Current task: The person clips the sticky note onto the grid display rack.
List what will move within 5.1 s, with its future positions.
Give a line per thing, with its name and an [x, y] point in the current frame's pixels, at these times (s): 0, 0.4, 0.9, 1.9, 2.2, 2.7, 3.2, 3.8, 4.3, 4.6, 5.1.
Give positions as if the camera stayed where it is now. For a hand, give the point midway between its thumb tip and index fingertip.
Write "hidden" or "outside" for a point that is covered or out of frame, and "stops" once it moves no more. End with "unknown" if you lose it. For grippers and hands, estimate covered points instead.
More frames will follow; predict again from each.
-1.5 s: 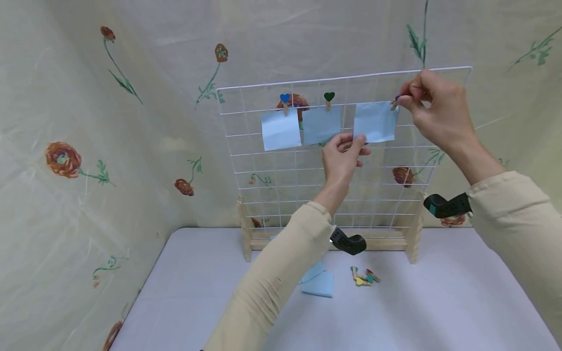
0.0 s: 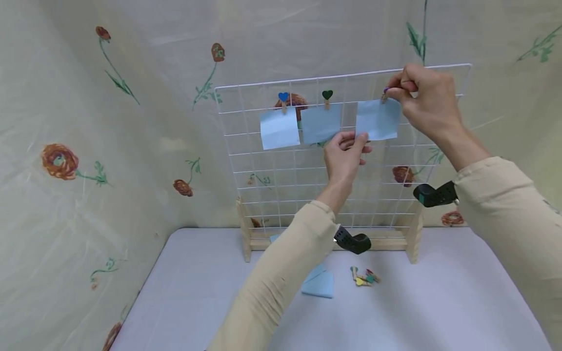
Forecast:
left hand: [369, 136] [368, 136] [368, 137] [368, 137] [368, 137] [367, 137] [364, 140] [372, 156] [355, 171] [345, 175] [336, 180]
right hand: [401, 99] [395, 100] [394, 102] [392, 102] [392, 103] [385, 98] [385, 98] [389, 98] [393, 99] [395, 103] [400, 117]

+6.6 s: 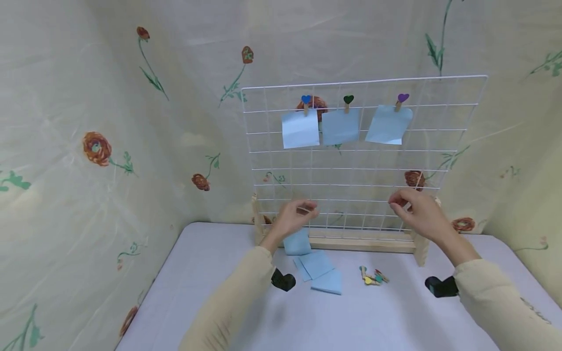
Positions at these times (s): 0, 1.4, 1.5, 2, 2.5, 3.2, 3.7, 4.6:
light blue sticky note: [328, 283] [328, 283] [328, 283] [328, 283] [328, 283] [328, 283] [327, 280] [324, 272]
left hand: [325, 207] [317, 244] [318, 246] [318, 256] [327, 270] [326, 279] [324, 277] [322, 270]
right hand: [393, 204] [392, 255] [394, 258] [395, 263] stops

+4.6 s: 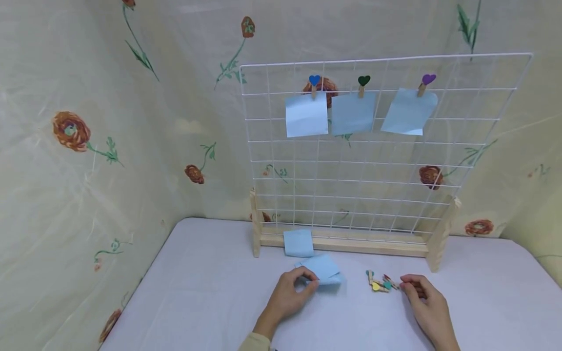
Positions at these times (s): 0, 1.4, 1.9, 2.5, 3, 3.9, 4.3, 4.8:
light blue sticky note: [328, 278] [328, 285] [328, 288] [326, 284] [322, 282] [323, 281] [316, 269] [303, 246]
red heart clothespin: [390, 280] [390, 280] [390, 280] [390, 280] [393, 281] [400, 283] [408, 281] [411, 280]
left hand: [326, 275] [324, 272] [323, 267] [322, 264] [318, 265] [318, 265] [312, 259] [307, 248]
right hand: [406, 272] [405, 271] [405, 270] [396, 269] [387, 274] [400, 272] [404, 271] [407, 273]

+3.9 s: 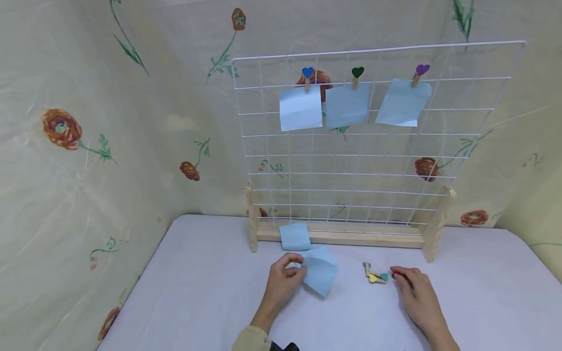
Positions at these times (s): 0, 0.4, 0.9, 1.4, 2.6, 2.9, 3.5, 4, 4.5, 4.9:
light blue sticky note: [320, 275] [313, 263] [300, 241] [298, 224] [295, 199] [297, 194] [296, 188] [297, 183] [298, 176] [300, 170]
red heart clothespin: [396, 275] [405, 272] [407, 272] [401, 270] [384, 247] [380, 233] [368, 231] [358, 227] [359, 211] [353, 206]
left hand: [315, 259] [309, 253] [304, 242] [301, 226] [299, 206] [301, 202] [301, 197] [303, 194] [305, 189] [306, 183]
right hand: [396, 264] [401, 263] [404, 265] [398, 261] [386, 241] [379, 229] [369, 229] [365, 222] [365, 209] [360, 202]

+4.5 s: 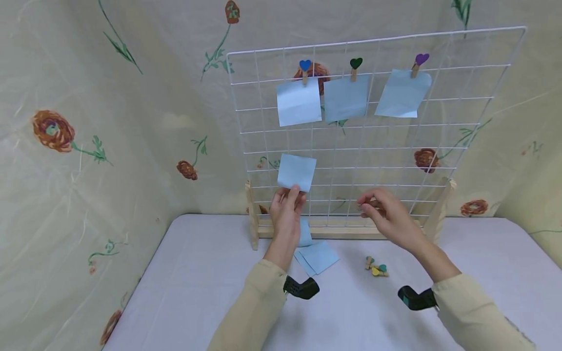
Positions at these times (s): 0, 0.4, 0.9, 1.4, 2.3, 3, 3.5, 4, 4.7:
light blue sticky note: [297, 173] [299, 166] [299, 161] [298, 157] [300, 152] stops
red heart clothespin: [360, 206] [354, 200] [349, 184] [342, 173] [332, 153] [323, 143] [316, 138] [314, 134] [312, 128]
left hand: [304, 185] [306, 179] [308, 175] [307, 171] [310, 166] stops
right hand: [366, 204] [361, 196] [356, 182] [350, 170] [340, 151] [331, 141] [326, 136] [323, 132] [321, 128]

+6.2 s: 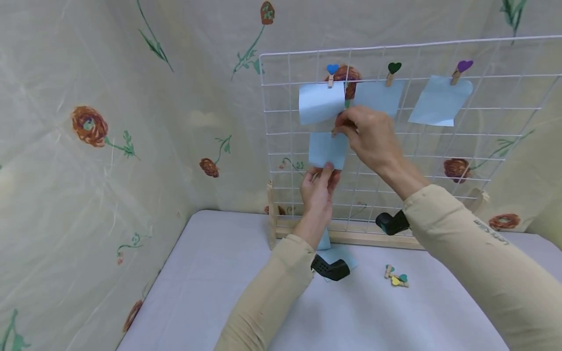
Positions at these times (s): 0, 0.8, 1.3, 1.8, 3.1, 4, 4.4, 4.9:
left hand: [335, 165] [336, 166] [336, 166] [336, 166] [336, 171] [337, 178] [336, 184] [336, 194]
right hand: [344, 131] [342, 131] [340, 132] [340, 134] [345, 141] [366, 179] [372, 193] [377, 204]

